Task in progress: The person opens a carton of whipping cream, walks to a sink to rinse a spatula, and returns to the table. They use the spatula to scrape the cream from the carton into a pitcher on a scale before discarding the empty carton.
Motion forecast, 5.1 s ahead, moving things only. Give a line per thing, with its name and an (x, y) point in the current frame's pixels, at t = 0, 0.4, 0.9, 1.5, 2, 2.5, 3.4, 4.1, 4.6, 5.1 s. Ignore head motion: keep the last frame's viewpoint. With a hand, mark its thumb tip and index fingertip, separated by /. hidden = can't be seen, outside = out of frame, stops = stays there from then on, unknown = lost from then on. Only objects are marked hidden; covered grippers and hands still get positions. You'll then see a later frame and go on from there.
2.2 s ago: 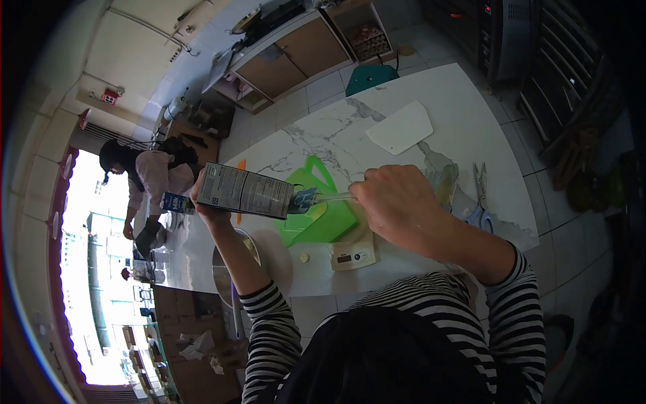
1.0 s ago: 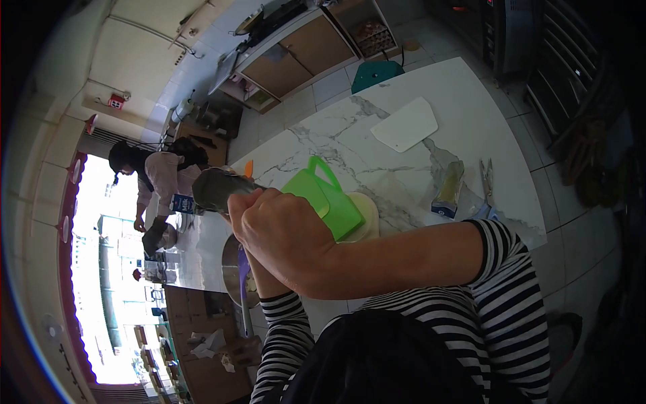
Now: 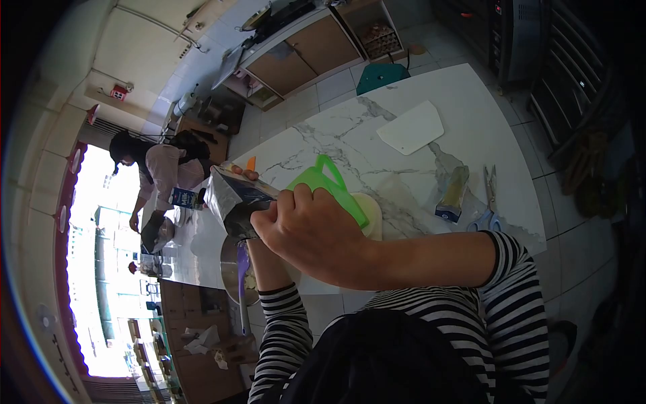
large cut-open cream carton: (237, 200) (238, 205) (249, 206) (245, 212) (244, 204) (246, 210) (243, 198) (263, 196) (260, 193) (258, 193)
blue spatula with clear handle: (264, 212) (261, 207) (286, 207) (290, 220) (295, 209) (293, 219) (318, 205) (317, 198) (329, 202) (316, 201)
left hand: (204, 204)/(229, 168) (198, 207)/(224, 169) (199, 218)/(227, 171) (196, 215)/(223, 172) (197, 219)/(220, 170) (194, 225)/(218, 173) (193, 212)/(210, 171) (212, 215)/(223, 167) (209, 211)/(219, 162) (203, 211)/(221, 164)
right hand: (285, 219)/(279, 208) (298, 224)/(290, 209) (309, 221)/(303, 207) (306, 227)/(314, 228) (318, 217)/(325, 214) (317, 224)/(325, 226) (373, 215)/(361, 204) (356, 216)/(354, 209) (376, 217)/(363, 205) (366, 221)/(355, 202)

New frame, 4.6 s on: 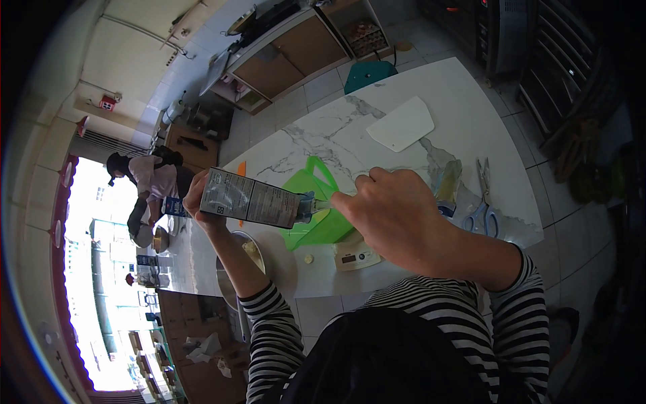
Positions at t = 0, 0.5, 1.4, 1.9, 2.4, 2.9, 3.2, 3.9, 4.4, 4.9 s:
large cut-open cream carton: (250, 199) (249, 199) (236, 191) (238, 195) (251, 199) (240, 204) (236, 203) (243, 194) (247, 197) (242, 200)
blue spatula with clear handle: (321, 205) (307, 204) (321, 209) (328, 203) (302, 199) (316, 207) (322, 207) (299, 204) (301, 206) (319, 209)
left hand: (200, 220)/(208, 170) (194, 220)/(209, 171) (183, 213)/(207, 173) (184, 216)/(198, 173) (201, 230)/(206, 173) (191, 236)/(198, 180) (185, 234)/(194, 182) (187, 211)/(199, 168) (188, 218)/(204, 169) (187, 222)/(202, 177)
right hand: (370, 218)/(356, 206) (360, 222)/(347, 203) (382, 211)/(373, 206) (390, 207)/(380, 201) (337, 214)/(313, 191) (370, 228)/(344, 203) (377, 224)/(357, 203) (364, 229)/(334, 199) (361, 224)/(331, 200) (387, 224)/(360, 200)

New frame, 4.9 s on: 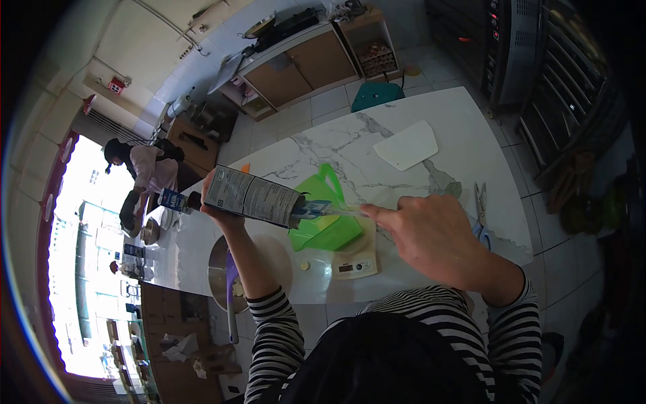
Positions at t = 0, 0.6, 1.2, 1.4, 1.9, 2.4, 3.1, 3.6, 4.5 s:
large cut-open cream carton: (253, 197) (258, 190) (248, 195) (247, 197) (242, 223) (257, 232) (257, 234) (246, 231) (252, 212)
blue spatula with clear handle: (338, 209) (334, 209) (337, 189) (333, 179) (308, 182) (288, 215) (283, 226) (313, 203) (334, 202)
left hand: (196, 210)/(216, 168) (206, 204)/(221, 167) (201, 204)/(217, 179) (213, 207)/(227, 185) (238, 224)/(255, 202) (224, 247)/(232, 215) (216, 260)/(220, 219) (207, 257)/(210, 221) (204, 234)/(204, 199)
right hand: (401, 229)/(377, 204) (388, 212)/(369, 203) (397, 197)/(375, 184) (392, 195)/(376, 182) (357, 189)/(359, 196) (336, 209)/(334, 205) (311, 223)/(311, 220) (348, 208)/(348, 209) (396, 202)/(369, 191)

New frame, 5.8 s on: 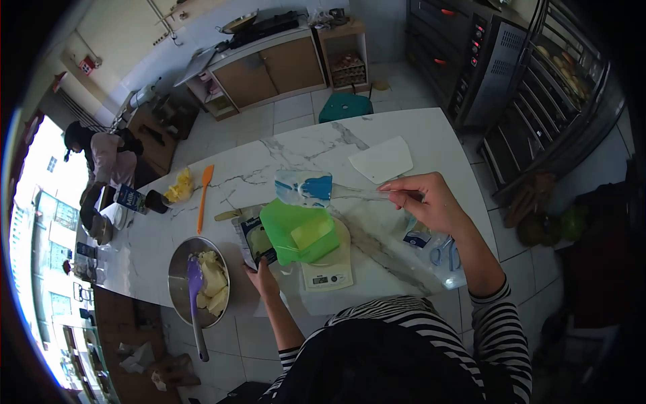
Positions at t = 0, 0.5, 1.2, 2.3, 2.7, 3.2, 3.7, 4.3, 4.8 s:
large cut-open cream carton: (256, 240) (261, 250) hidden hidden (263, 260) stops
blue spatula with clear handle: (343, 191) (447, 180) (485, 189) (442, 187) (356, 210) (323, 215) (326, 213) (324, 218) (316, 220)
small cut cream carton piece: (418, 232) (418, 232) (434, 215) (344, 204) (287, 210) (298, 215) (320, 224) (327, 227) (322, 230)
left hand: (263, 256)/(246, 249) (287, 259)/(254, 250) (427, 239)/(404, 217) (296, 259)/(266, 221) (260, 241)/(257, 184) (264, 237)/(284, 174) (265, 242)/(301, 191) (265, 243)/(306, 205) (266, 245)/(305, 207)
right hand: (391, 194)/(382, 188) (471, 206)/(463, 203) (497, 216)/(490, 216) (462, 212)/(455, 210) (413, 217)/(403, 206) (374, 232)/(354, 216) (373, 223)/(357, 212) (373, 231)/(356, 214) (365, 227)/(347, 214)

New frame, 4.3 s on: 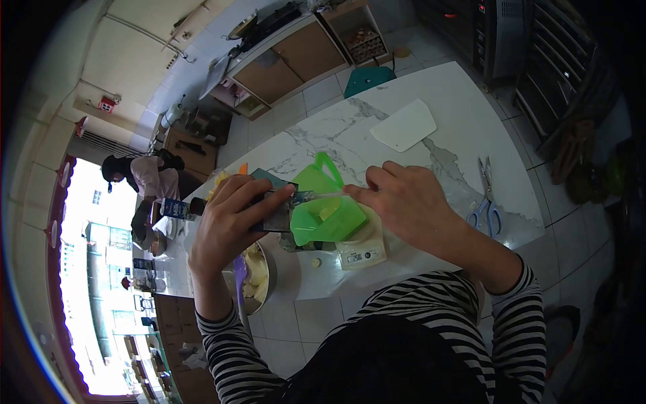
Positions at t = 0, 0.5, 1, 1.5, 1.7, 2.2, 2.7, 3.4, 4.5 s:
blue spatula with clear handle: (321, 195) (313, 198) (314, 198) (328, 196) (324, 189) (313, 185) (315, 183) (303, 210) (307, 185)
small cut cream carton piece: (278, 203) (274, 206) (278, 203) (283, 199) (276, 199) (264, 193) (267, 192) (264, 185) (264, 196)
left hand: (268, 226)/(290, 185) (269, 228)/(290, 187) (278, 226)/(298, 194) (283, 227)/(303, 201) (269, 225)/(284, 191) (263, 232)/(254, 202) (268, 220)/(276, 218) (271, 213)/(278, 209) (260, 209)/(256, 174)
right hand: (375, 201)/(354, 186) (366, 198)/(344, 187) (369, 203)/(349, 189) (380, 197)/(362, 183) (386, 199)/(367, 182) (370, 204)/(350, 182) (360, 188)/(349, 185) (347, 213)/(336, 211) (366, 191)/(342, 178)

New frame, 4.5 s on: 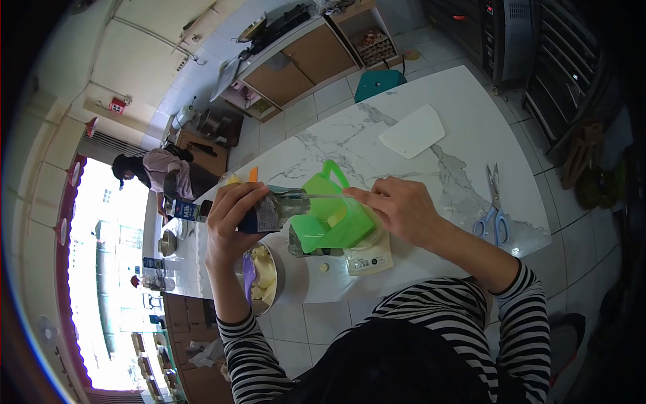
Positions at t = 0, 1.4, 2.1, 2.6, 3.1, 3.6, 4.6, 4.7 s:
blue spatula with clear handle: (313, 195) (307, 193) (316, 206) (329, 198) (323, 199) (317, 195) (296, 195) (294, 195)
small cut cream carton piece: (271, 208) (264, 205) (276, 210) (272, 211) (265, 208) (272, 201) (257, 196) (256, 197)
left hand: (268, 218)/(264, 185) (264, 229)/(272, 206) (274, 241)/(289, 214) (268, 238)/(281, 211) (266, 219)/(257, 190) (284, 227)/(281, 211) (268, 218)/(221, 193) (266, 219)/(216, 194)
right hand: (371, 202)/(348, 189) (361, 198)/(338, 187) (374, 207)/(349, 195) (397, 193)/(366, 186) (370, 199)/(368, 195) (348, 197)/(350, 203) (328, 198)/(325, 192) (326, 199)/(322, 191)

